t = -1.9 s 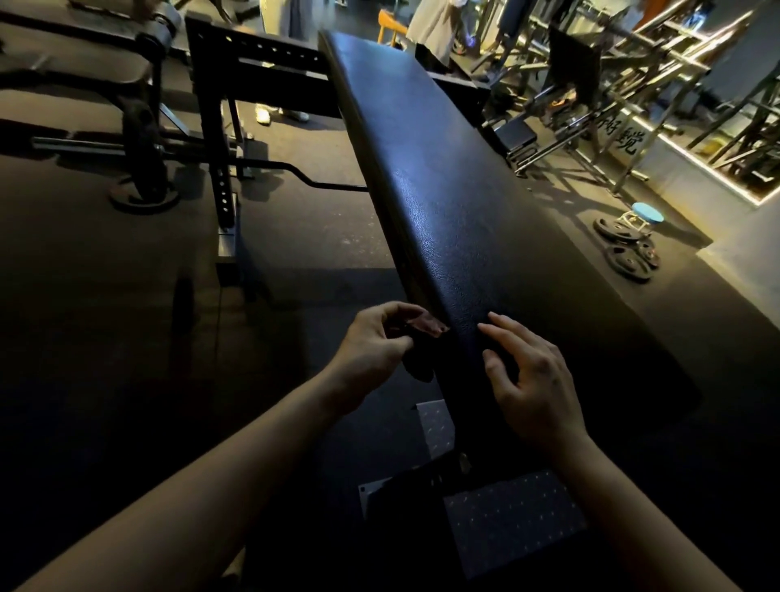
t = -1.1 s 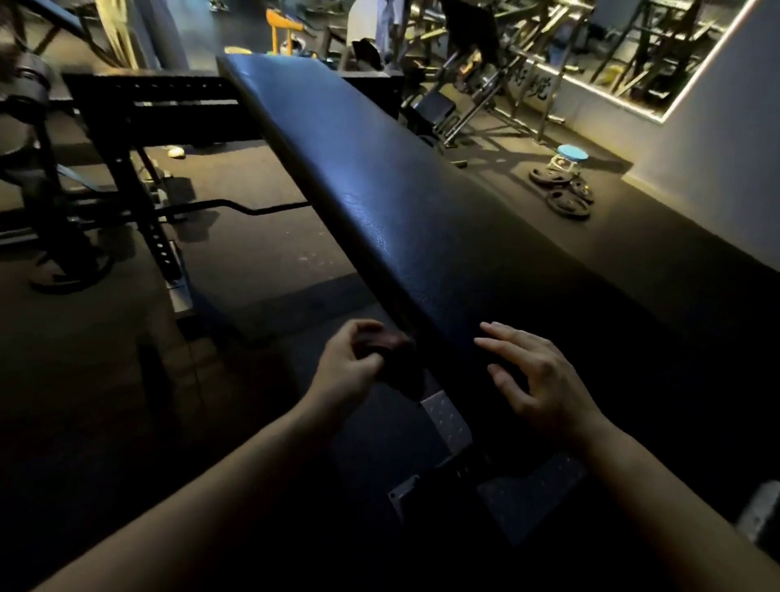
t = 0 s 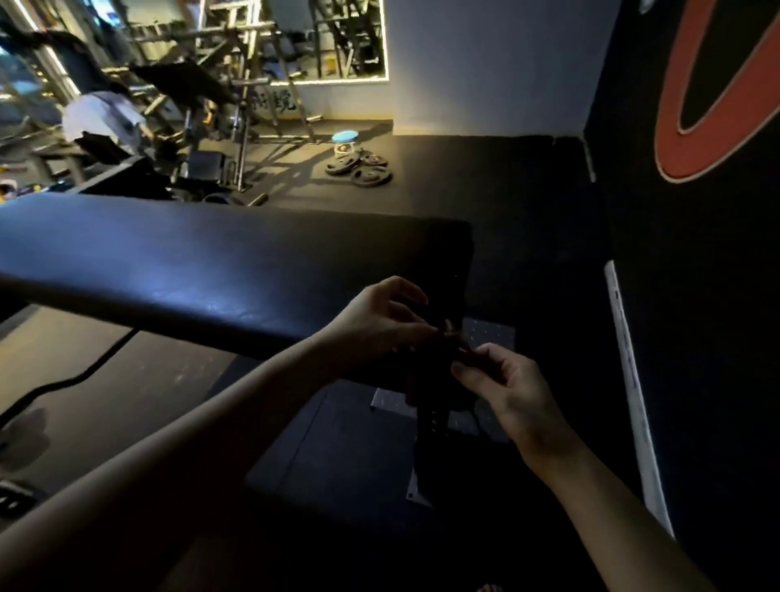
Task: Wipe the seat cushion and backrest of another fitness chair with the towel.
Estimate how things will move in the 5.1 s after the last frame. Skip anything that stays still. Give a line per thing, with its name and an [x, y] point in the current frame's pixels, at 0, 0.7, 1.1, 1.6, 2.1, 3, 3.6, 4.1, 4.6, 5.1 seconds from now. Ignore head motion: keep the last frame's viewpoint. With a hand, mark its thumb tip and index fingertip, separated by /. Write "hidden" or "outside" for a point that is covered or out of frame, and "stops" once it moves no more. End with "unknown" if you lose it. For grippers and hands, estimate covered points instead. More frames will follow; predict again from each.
dark brown towel: [446, 352] [463, 350] [458, 385] [461, 355] [468, 305] [485, 305] [493, 288] [480, 227] [477, 229] [475, 221]
left hand: [432, 331]/[427, 302] [388, 317]/[388, 308] [389, 322]/[391, 312] [392, 324]/[394, 312] [393, 323]/[394, 311] [393, 322]/[393, 309] [448, 283]/[436, 266] [471, 266]/[444, 244] [463, 271]/[441, 247] [462, 270]/[441, 246]
right hand: [453, 362]/[450, 363] [447, 347]/[454, 349] [443, 377]/[450, 364] [450, 349]/[447, 338] [463, 304]/[462, 297] [479, 307]/[479, 296] [492, 284]/[497, 276] [478, 231]/[481, 227] [476, 238]/[479, 230] [476, 225]/[474, 219]

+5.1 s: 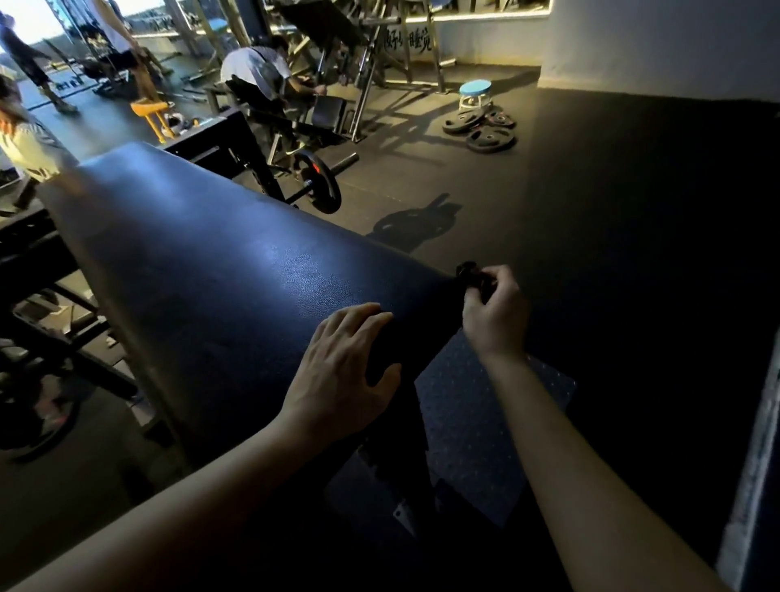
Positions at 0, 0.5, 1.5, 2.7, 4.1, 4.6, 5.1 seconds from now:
dark brown towel: [475, 280] [506, 304] [467, 278] [377, 246] [439, 270] [365, 238] [409, 257]
left hand: [397, 366]/[389, 318] [404, 325]/[388, 284] [417, 269]/[392, 270] [415, 280]/[380, 279] stops
right hand: [473, 286]/[476, 275] [510, 293]/[511, 279] [471, 282]/[458, 273] [379, 247]/[369, 246] [440, 272]/[429, 265] [361, 225]/[355, 225] [413, 261]/[399, 253]

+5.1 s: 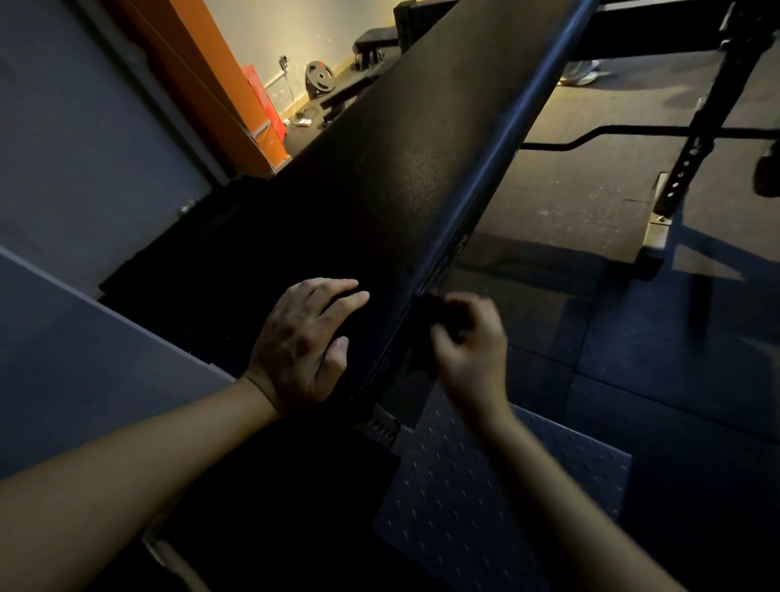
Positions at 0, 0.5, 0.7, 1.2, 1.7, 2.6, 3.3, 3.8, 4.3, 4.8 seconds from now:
dark brown towel: [439, 319] [442, 313] [411, 365] [442, 287] [441, 308] [456, 283] [513, 178] [534, 133] [541, 127] [541, 129]
left hand: [346, 334]/[361, 295] [346, 334]/[361, 295] [348, 335]/[361, 297] [346, 336]/[359, 297] [345, 336]/[360, 299] [425, 250]/[423, 219] [464, 202]/[442, 185] [487, 189]/[464, 163] [480, 184]/[468, 160] [484, 181]/[469, 162]
right hand: [434, 326]/[438, 303] [437, 311]/[445, 299] [386, 370]/[395, 343] [434, 283]/[437, 263] [438, 303]/[440, 286] [451, 278]/[455, 258] [505, 182]/[506, 175] [532, 133]/[531, 124] stops

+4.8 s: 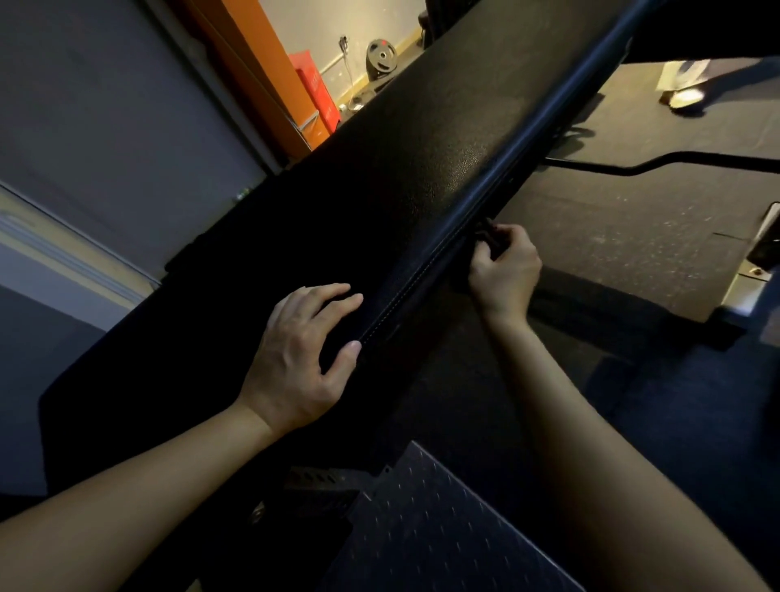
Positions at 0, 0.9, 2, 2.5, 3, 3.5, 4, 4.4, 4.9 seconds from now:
dark brown towel: [490, 238] [489, 224] [430, 327] [382, 368] [418, 352] [418, 321] [390, 360] [493, 235] [535, 171]
left hand: [358, 341]/[359, 299] [357, 341]/[358, 301] [354, 340]/[358, 300] [342, 335]/[357, 300] [343, 334]/[359, 298] [338, 332]/[356, 299] [342, 334]/[356, 298] [362, 335]/[356, 300] [475, 207]/[459, 177]
right hand: [481, 241]/[486, 229] [480, 230]/[486, 218] [444, 311]/[451, 303] [380, 385]/[379, 351] [387, 360]/[426, 332] [391, 331]/[411, 323] [366, 366]/[376, 354] [473, 244]/[486, 230] [523, 183]/[524, 171]

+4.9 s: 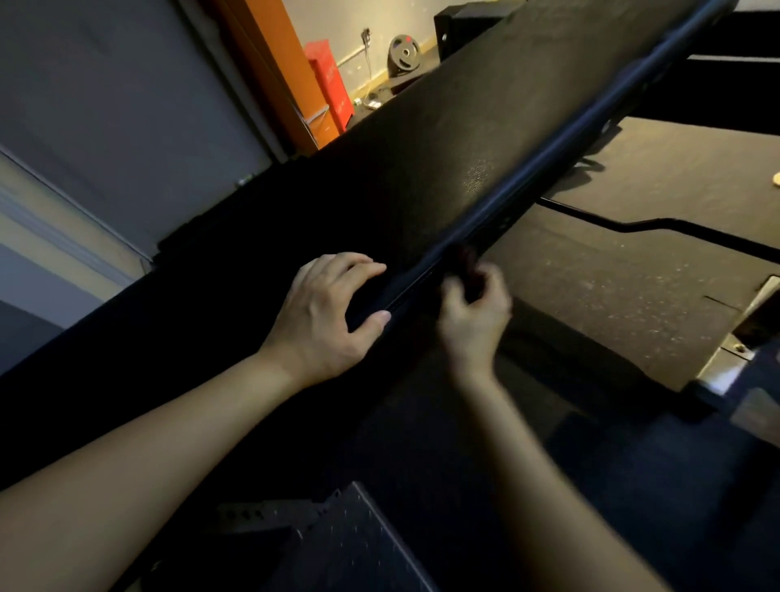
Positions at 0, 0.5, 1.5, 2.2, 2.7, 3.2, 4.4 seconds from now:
dark brown towel: [467, 272] [469, 269] [460, 281] [546, 197] [508, 228] [495, 247] [461, 281]
left hand: [386, 313]/[380, 270] [387, 307]/[384, 269] [415, 278]/[415, 239] stops
right hand: [452, 283]/[456, 269] [450, 274]/[455, 263] [450, 304]/[444, 275] [535, 205]/[548, 193] [497, 237]/[500, 222] [474, 246]/[517, 230] [443, 286]/[464, 262]

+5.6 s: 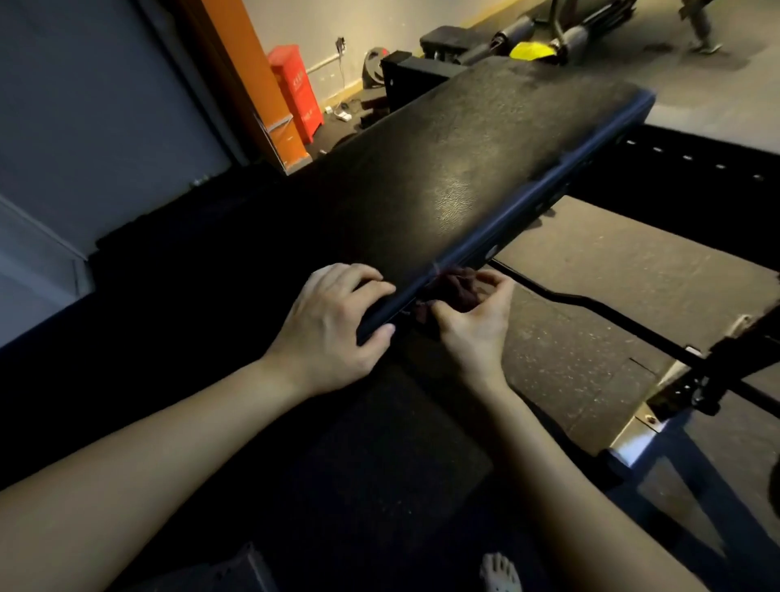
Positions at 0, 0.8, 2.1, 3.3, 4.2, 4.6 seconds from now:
dark brown towel: [451, 292] [482, 284] [512, 246] [492, 262] [468, 289] [443, 309]
left hand: [388, 328]/[385, 290] [458, 259]/[457, 233] [455, 252]/[463, 232] [453, 253]/[461, 233] [449, 250]/[463, 231] [444, 245]/[465, 232]
right hand: [435, 300]/[474, 273] [468, 287]/[478, 273] [509, 251]/[511, 239] [486, 267]/[483, 250] [460, 292]/[459, 274] [434, 313]/[433, 297]

